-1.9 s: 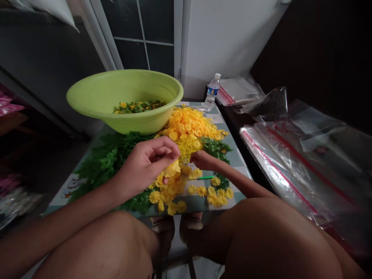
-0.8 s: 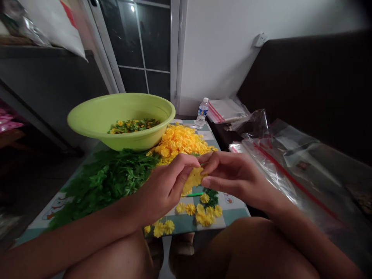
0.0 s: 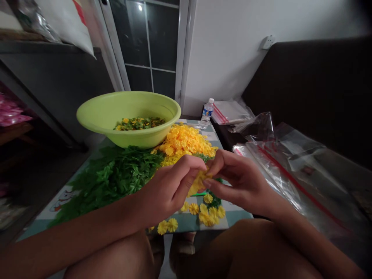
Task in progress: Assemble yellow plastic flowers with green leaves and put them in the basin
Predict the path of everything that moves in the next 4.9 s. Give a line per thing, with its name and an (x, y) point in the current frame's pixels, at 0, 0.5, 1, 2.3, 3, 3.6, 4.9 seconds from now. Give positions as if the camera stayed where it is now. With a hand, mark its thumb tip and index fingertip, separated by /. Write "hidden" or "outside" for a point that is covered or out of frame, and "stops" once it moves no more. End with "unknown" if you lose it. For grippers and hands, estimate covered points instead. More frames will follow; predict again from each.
yellow flower petal piece: (198, 182) (172, 189) (169, 181) (199, 184) (195, 185) (183, 193) (192, 174)
left hand: (195, 175)/(205, 171) (178, 179)/(183, 174) (179, 176)/(169, 180) (203, 176)/(202, 179) (184, 184)/(185, 181) (176, 188)/(183, 189) (197, 181)/(187, 190)
right hand: (203, 187)/(214, 183) (178, 187)/(190, 188) (176, 182)/(186, 184) (199, 180)/(210, 180) (207, 187)/(207, 205) (196, 189)/(196, 210) (198, 176)/(198, 178)

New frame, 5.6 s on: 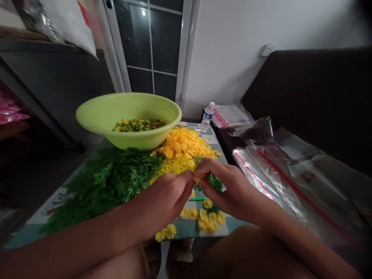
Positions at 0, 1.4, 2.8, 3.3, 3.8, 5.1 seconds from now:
yellow flower petal piece: (197, 180) (193, 182) (195, 191) (191, 191) (190, 202) (189, 207)
left hand: (194, 182)/(194, 192) (183, 189)/(188, 197) (184, 197)/(187, 208) (178, 186)/(194, 180) (185, 189)/(191, 197) (181, 203)/(185, 212)
right hand: (203, 183)/(197, 183) (201, 183)/(199, 194) (205, 188)/(205, 206) (206, 190)/(207, 204) (203, 199)/(207, 215) (198, 213)/(199, 224)

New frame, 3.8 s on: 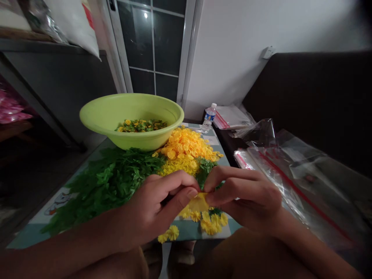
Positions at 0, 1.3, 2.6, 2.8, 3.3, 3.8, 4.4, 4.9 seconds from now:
yellow flower petal piece: (198, 202) (196, 207) (202, 201) (200, 206) (199, 210) (198, 208) (202, 204) (204, 186)
left hand: (192, 190)/(198, 198) (188, 203)/(192, 213) (198, 180)/(194, 185) (191, 198)/(194, 207) (194, 206)/(184, 220) (189, 207)/(191, 219) (189, 200)/(190, 210) (180, 155)/(182, 164)
right hand: (211, 200)/(216, 215) (207, 214)/(207, 224) (207, 201)/(214, 205) (208, 204)/(211, 212) (208, 210)/(205, 224) (205, 201)/(205, 210) (202, 206)/(200, 203) (204, 183)/(201, 181)

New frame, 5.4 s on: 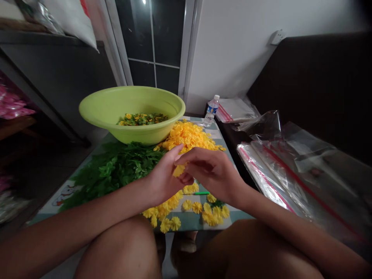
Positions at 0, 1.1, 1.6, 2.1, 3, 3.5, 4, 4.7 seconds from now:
yellow flower petal piece: (180, 170) (210, 156) (204, 158) (193, 163) (200, 174) (210, 175) (216, 172) (223, 177)
left hand: (187, 147)/(187, 161) (210, 155)/(204, 152) (203, 159)/(203, 156) (190, 164)/(192, 164) (188, 188)/(198, 200) (194, 191)/(209, 205) unknown
right hand: (186, 169)/(176, 167) (215, 164)/(214, 167) (211, 162)/(213, 166) (200, 165)/(201, 172) (213, 180)/(206, 192) (228, 181)/(218, 192) (222, 167)/(211, 173) (231, 184)/(226, 190)

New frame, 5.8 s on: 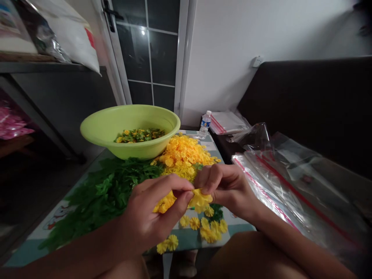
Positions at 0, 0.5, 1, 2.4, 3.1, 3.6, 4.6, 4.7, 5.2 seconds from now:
yellow flower petal piece: (200, 200) (197, 204) (193, 202) (186, 178) (187, 178) (191, 180) (189, 179) stops
small yellow flower center with thin stem: hidden hidden hidden hidden hidden (178, 197) (176, 197) (176, 197) (172, 192)
left hand: (186, 192)/(193, 194) (184, 195)/(190, 200) (190, 193)/(191, 203) (182, 186)/(171, 192) (180, 193)/(174, 203) (184, 195)/(180, 204) (183, 193)/(178, 202) (184, 193)/(178, 202) (178, 188)/(174, 197)
right hand: (203, 200)/(209, 199) (200, 202)/(204, 211) (207, 213)/(205, 222) (203, 191)/(201, 181) (194, 191)/(201, 196) (199, 192)/(210, 196) (197, 188)/(205, 198) (198, 188)/(205, 199) (201, 187)/(204, 190)

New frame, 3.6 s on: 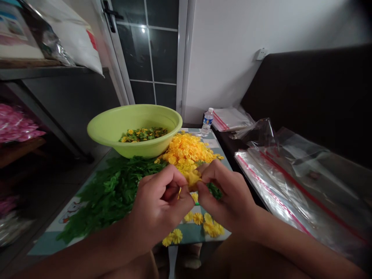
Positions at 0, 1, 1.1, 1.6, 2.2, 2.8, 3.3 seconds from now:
left hand: (185, 190)/(180, 199) (184, 189)/(179, 197) (184, 189)/(179, 197) (179, 184)/(175, 192) (184, 189)/(178, 197) (182, 186)/(178, 196) (183, 175)/(187, 176)
right hand: (199, 188)/(209, 191) (197, 184)/(204, 193) (198, 184)/(204, 194) (200, 183)/(203, 185) (195, 186)/(203, 195) (197, 189)/(203, 203) (194, 177)/(210, 183)

